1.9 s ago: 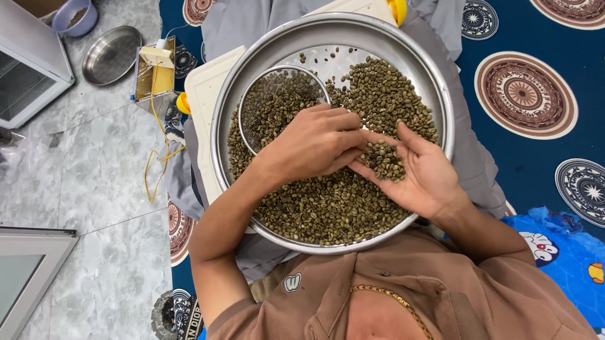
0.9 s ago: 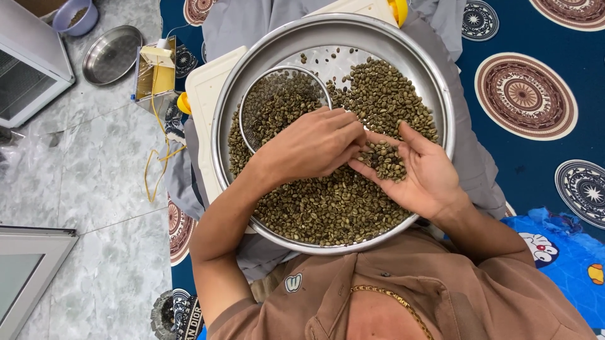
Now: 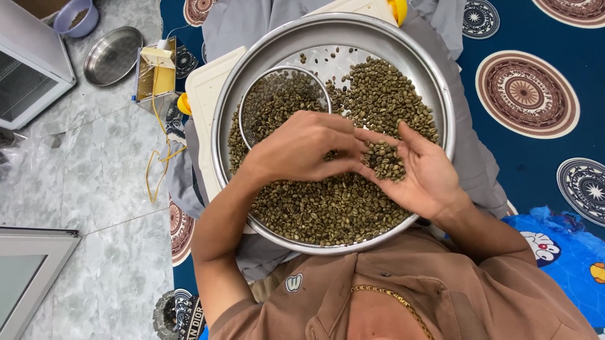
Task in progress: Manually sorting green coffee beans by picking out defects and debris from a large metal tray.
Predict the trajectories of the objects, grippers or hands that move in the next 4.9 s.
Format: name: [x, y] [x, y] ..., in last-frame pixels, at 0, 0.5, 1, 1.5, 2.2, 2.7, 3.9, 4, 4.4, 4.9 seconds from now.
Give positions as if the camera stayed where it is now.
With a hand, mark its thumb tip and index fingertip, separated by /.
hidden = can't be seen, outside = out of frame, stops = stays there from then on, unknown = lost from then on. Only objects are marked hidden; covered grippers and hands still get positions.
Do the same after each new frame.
handful of green coffee beans: [384, 161] [386, 163] [384, 164] [387, 164] [384, 168] [382, 168] [394, 170] [391, 171] [391, 166] [401, 168]
left hand: [355, 165]/[352, 161] [371, 153]/[369, 151] [367, 145]/[363, 140] [362, 172]/[363, 166] [374, 150]/[374, 147] [369, 153]/[370, 151] [389, 175]/[383, 164] [383, 161]/[380, 156] [383, 161]/[385, 156] [399, 165]/[397, 160]
right hand: [407, 120]/[361, 129] [405, 118]/[366, 130] [406, 116]/[362, 131] [404, 120]/[363, 133] [405, 116]/[363, 138] [405, 116]/[359, 135] [406, 120]/[368, 133] [404, 121]/[374, 135] [405, 124]/[392, 133] [412, 120]/[385, 123]

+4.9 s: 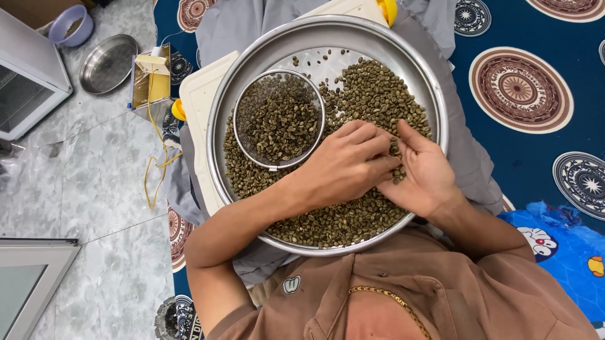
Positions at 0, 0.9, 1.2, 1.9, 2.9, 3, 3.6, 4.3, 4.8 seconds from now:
handful of green coffee beans: [397, 168] [398, 165] [399, 172] [382, 159] [393, 160] [395, 160] [394, 158] [400, 164] [400, 170]
left hand: [393, 165]/[391, 160] [395, 176]/[392, 173] [394, 170]/[390, 167] [366, 230]/[366, 225] [382, 160]/[380, 160] [389, 164]/[388, 161] [376, 161]/[382, 154] [392, 150]/[387, 148] [392, 149]/[391, 151]
right hand: [406, 120]/[380, 123] [415, 116]/[369, 132] [413, 117]/[368, 127] [415, 113]/[358, 125] [418, 110]/[364, 121] [417, 112]/[369, 126] [428, 116]/[370, 114] [442, 110]/[378, 118] [423, 112]/[391, 139]

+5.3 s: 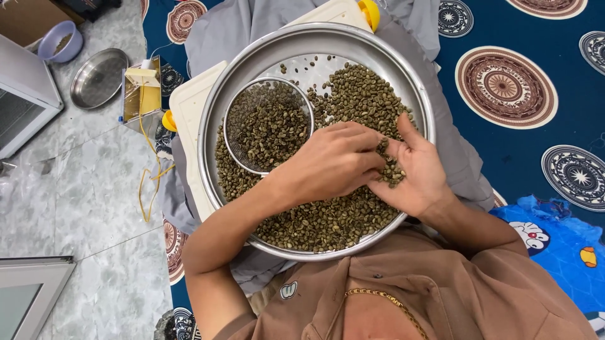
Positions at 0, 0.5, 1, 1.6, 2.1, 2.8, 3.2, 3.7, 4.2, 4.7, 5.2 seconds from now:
left hand: [376, 167]/[376, 164] [359, 180]/[361, 173] [383, 160]/[385, 164] [374, 171]/[371, 171] [380, 161]/[377, 156] [387, 158]/[384, 158] [379, 150]/[384, 155] [363, 153]/[365, 151] [367, 144]/[369, 144] [372, 152]/[371, 148] [385, 141]/[385, 138]
right hand: [410, 114]/[363, 127] [408, 112]/[365, 128] [409, 112]/[388, 142] [406, 111]/[370, 137] [408, 114]/[382, 138] [407, 115]/[378, 135] [411, 114]/[376, 130] [410, 113]/[357, 122] [402, 132]/[369, 122] [403, 122]/[366, 124] [416, 111]/[380, 137]

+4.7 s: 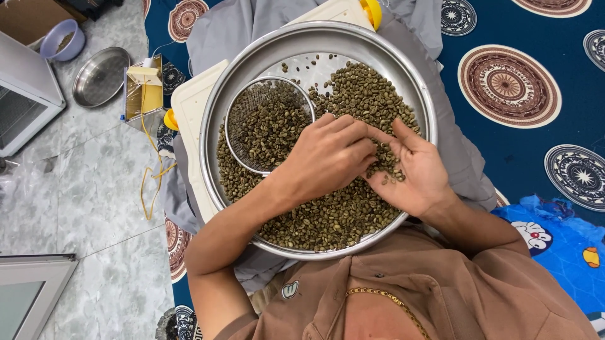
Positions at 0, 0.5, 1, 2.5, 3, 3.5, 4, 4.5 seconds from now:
left hand: [370, 151]/[369, 148] [383, 140]/[383, 137] [375, 174]/[372, 173] [379, 153]/[378, 149] [370, 150]/[370, 149] [379, 148]/[381, 148] [368, 154]/[366, 153] [367, 152]/[365, 155]
right hand: [401, 121]/[364, 124] [414, 110]/[378, 136] [413, 106]/[362, 132] [400, 121]/[375, 126] [404, 110]/[361, 123] [407, 114]/[373, 127] [415, 111]/[358, 123] [403, 117]/[362, 129]

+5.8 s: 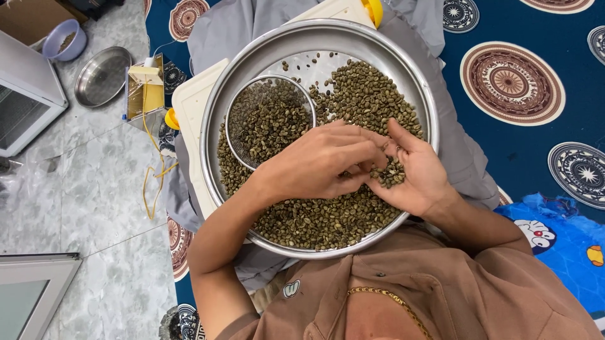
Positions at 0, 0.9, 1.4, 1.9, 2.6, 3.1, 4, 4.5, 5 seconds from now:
left hand: [368, 165]/[375, 160] [370, 146]/[371, 144] [372, 182]/[372, 169] [379, 168]/[380, 163] [359, 136]/[366, 136] [350, 141]/[353, 140] [348, 153]/[352, 154] [377, 169]/[361, 149] [363, 149]/[363, 147]
right hand: [402, 119]/[363, 131] [401, 116]/[381, 140] [400, 118]/[352, 127] [402, 119]/[362, 128] [401, 116]/[365, 132] [399, 117]/[353, 130] stops

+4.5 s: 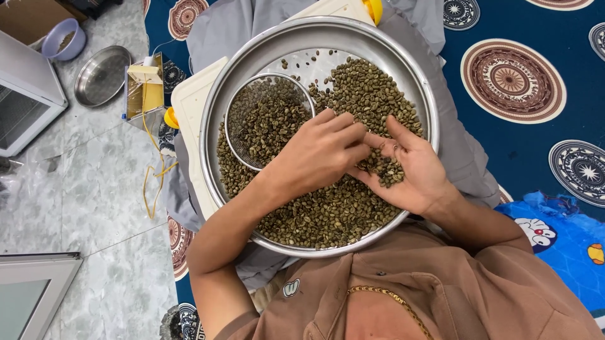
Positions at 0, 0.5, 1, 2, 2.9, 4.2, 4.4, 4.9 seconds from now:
handful of green coffee beans: [383, 166] [381, 166] [383, 168] [384, 166] [388, 168] [386, 168] [387, 168] [394, 171]
left hand: [376, 167]/[360, 147] [363, 147]/[362, 145] [365, 151]/[363, 149] [359, 162]/[353, 160] [377, 163]/[375, 163] [376, 153]/[374, 149] [379, 151]/[379, 149] [393, 157]/[394, 156]
right hand: [398, 111]/[350, 129] [399, 113]/[352, 130] [400, 112]/[352, 130] [402, 111]/[349, 131] [394, 117]/[380, 132] [393, 119]/[374, 136] [394, 117]/[372, 132] [390, 116]/[392, 135]

